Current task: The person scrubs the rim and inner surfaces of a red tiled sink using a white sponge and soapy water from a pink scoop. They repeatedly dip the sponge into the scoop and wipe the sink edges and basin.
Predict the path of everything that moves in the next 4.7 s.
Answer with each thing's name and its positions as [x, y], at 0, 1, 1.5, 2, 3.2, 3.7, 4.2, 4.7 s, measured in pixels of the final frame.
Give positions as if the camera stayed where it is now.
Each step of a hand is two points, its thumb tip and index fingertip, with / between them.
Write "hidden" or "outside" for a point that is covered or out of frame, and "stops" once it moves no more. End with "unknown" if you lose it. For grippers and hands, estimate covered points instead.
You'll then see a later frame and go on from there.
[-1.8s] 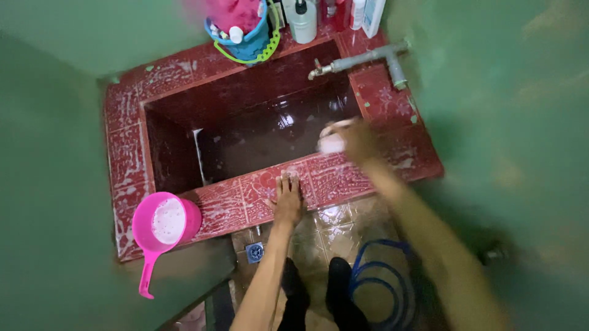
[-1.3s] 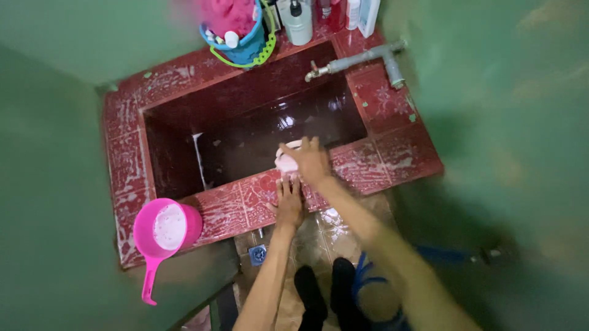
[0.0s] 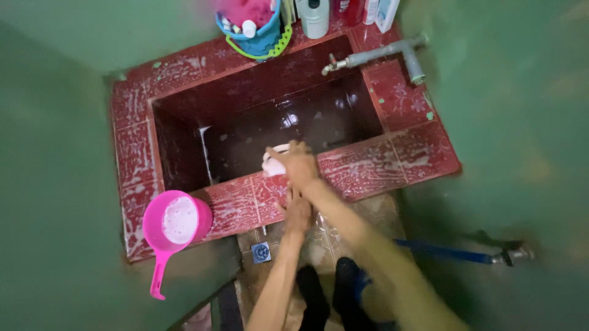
white scrub brush: [277, 160] [367, 134] [436, 135] [402, 158] [393, 143] [380, 104] [409, 127] [429, 129]
left hand: [315, 211]/[309, 188] [302, 210]/[297, 191] [338, 205]/[339, 185] [359, 194]/[353, 172] [415, 156]/[400, 142] [390, 119]/[371, 99] [411, 149]/[400, 126] [435, 145]/[421, 128]
right hand: [259, 157]/[288, 152] [364, 145]/[369, 120] [426, 152]/[437, 126] [396, 175]/[402, 151] [394, 162]/[406, 140] [382, 183]/[405, 146] [385, 179]/[413, 145] [393, 179]/[433, 150]

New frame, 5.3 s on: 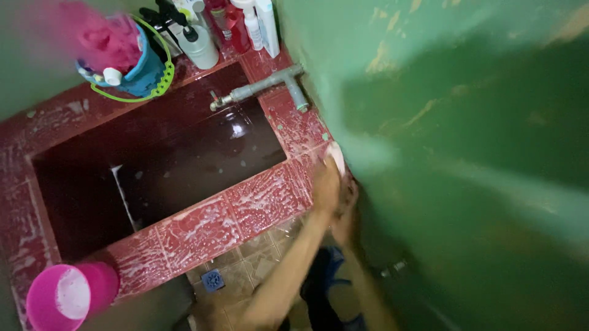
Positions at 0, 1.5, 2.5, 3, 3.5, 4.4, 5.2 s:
white scrub brush: [335, 159] [257, 208] [297, 214] [258, 246] [239, 248] [342, 174] [287, 202]
left hand: [335, 162]/[329, 160] [256, 246]/[239, 227] [214, 271]/[202, 255] [213, 272]/[205, 258] [216, 269]/[208, 253] [219, 271]/[210, 257] [190, 287]/[183, 277]
right hand: [330, 205]/[354, 179] [254, 218]/[251, 199] [297, 229]/[293, 209] [257, 255]/[252, 241] [246, 265]/[232, 254] [332, 186]/[342, 160] [286, 221]/[280, 199]

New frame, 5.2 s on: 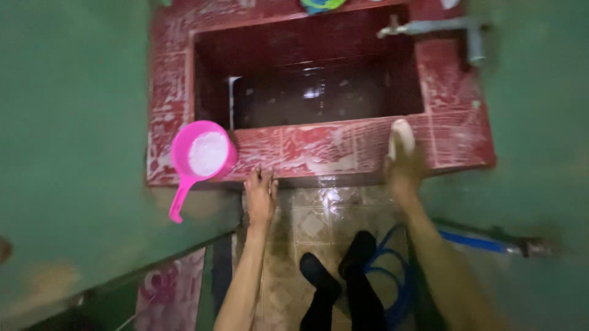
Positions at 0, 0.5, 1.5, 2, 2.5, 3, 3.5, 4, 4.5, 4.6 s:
white scrub brush: [401, 138] [271, 151] [318, 146] [433, 138] [381, 139] [400, 147] [472, 142] [459, 131] [347, 136] [305, 140]
left hand: [276, 183]/[272, 172] [251, 189]/[247, 179] [275, 183]/[274, 173] [294, 183]/[292, 171] [349, 173]/[344, 157] [362, 171]/[360, 153] [356, 166]/[361, 152] [350, 171]/[352, 155] [286, 181]/[273, 164] [283, 183]/[270, 165]
right hand: [390, 157]/[397, 132] [269, 169]/[268, 144] [312, 156]/[323, 136] [418, 146]/[442, 127] [374, 155]/[384, 134] [387, 162]/[399, 139] [453, 154]/[479, 133] [463, 146]/[478, 135] [336, 153]/[346, 130] [301, 154]/[299, 126]

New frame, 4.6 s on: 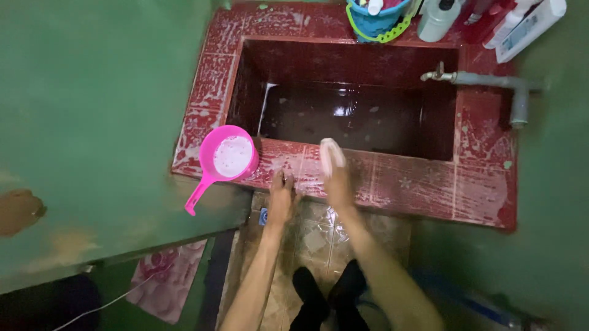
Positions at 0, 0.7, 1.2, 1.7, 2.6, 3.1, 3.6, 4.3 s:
white scrub brush: [331, 157] [304, 159] [384, 169] [448, 180] [484, 195] [506, 182] [386, 175] [345, 160]
left hand: [301, 194]/[292, 174] [300, 194]/[296, 179] [303, 193]/[297, 176] [306, 193]/[303, 176] [386, 201]/[386, 182] [387, 200]/[386, 181] [369, 196]/[371, 182] [300, 194]/[297, 181]
right hand: [324, 170]/[328, 143] [300, 178]/[303, 155] [379, 179]/[391, 167] [440, 188]/[458, 174] [459, 203]/[487, 195] [484, 185]/[522, 171] [375, 195]/[389, 168] [334, 171]/[349, 151]

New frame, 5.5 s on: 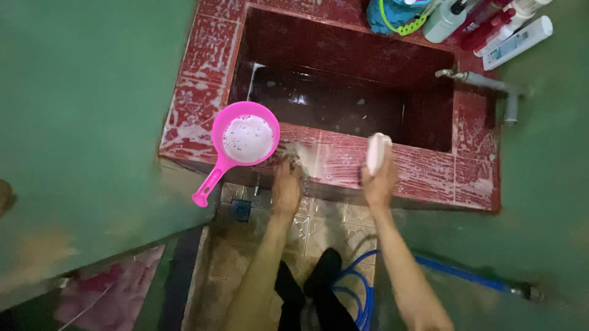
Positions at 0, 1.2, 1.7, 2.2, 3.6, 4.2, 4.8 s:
white scrub brush: [378, 154] [413, 186] [356, 180] [313, 182] [391, 203] [397, 193] [463, 200]
left hand: [300, 179]/[300, 167] [300, 184]/[294, 170] [300, 183]/[294, 168] [287, 180]/[289, 168] [332, 187]/[332, 176] [364, 190]/[367, 179] [364, 189]/[364, 179]
right hand: [364, 168]/[386, 143] [417, 200]/[425, 190] [361, 194]/[358, 177] [321, 191]/[303, 188] [372, 212]/[393, 197] [386, 208]/[400, 190] [446, 207]/[472, 196]

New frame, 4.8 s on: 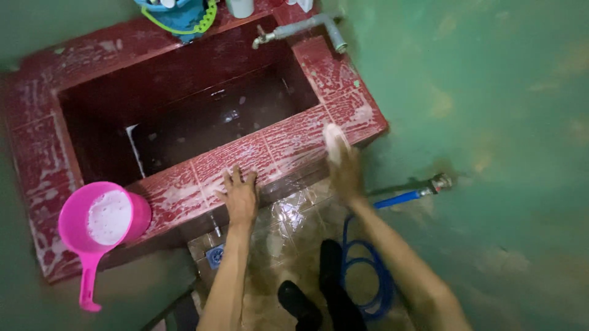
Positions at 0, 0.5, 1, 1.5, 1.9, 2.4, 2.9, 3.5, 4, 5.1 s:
white scrub brush: [336, 143] [248, 170] [259, 134] [252, 155] [365, 112] [363, 115] [234, 171] [269, 148] [238, 158] [163, 217]
left hand: [258, 187]/[254, 176] [229, 202]/[231, 194] [195, 228]/[193, 218] [217, 211]/[217, 203] [224, 208]/[214, 196] [226, 209]/[217, 197] [227, 207]/[216, 197] [224, 209]/[214, 199] [221, 213]/[215, 203] [134, 263]/[135, 261]
right hand: [329, 158]/[338, 136] [248, 186]/[241, 162] [258, 151]/[255, 120] [259, 170]/[247, 144] [359, 127]/[371, 98] [356, 127]/[369, 103] [242, 196]/[229, 166] [270, 162]/[266, 135] [248, 171]/[236, 150] [180, 231]/[153, 216]

